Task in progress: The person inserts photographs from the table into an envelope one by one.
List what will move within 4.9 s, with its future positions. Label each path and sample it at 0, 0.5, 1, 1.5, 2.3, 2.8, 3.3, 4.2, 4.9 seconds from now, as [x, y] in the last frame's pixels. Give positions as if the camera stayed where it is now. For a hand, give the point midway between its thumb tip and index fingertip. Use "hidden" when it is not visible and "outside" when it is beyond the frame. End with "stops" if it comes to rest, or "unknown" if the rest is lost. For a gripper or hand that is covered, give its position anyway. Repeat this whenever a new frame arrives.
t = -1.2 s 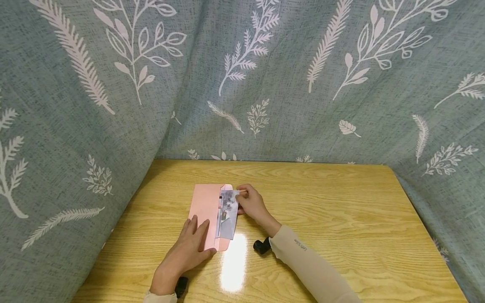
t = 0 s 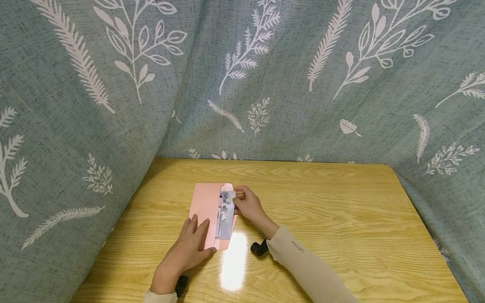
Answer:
right hand: [227, 194] [230, 201] [230, 206] [230, 205] [226, 204] [223, 204] [221, 204] [216, 207] [214, 209]

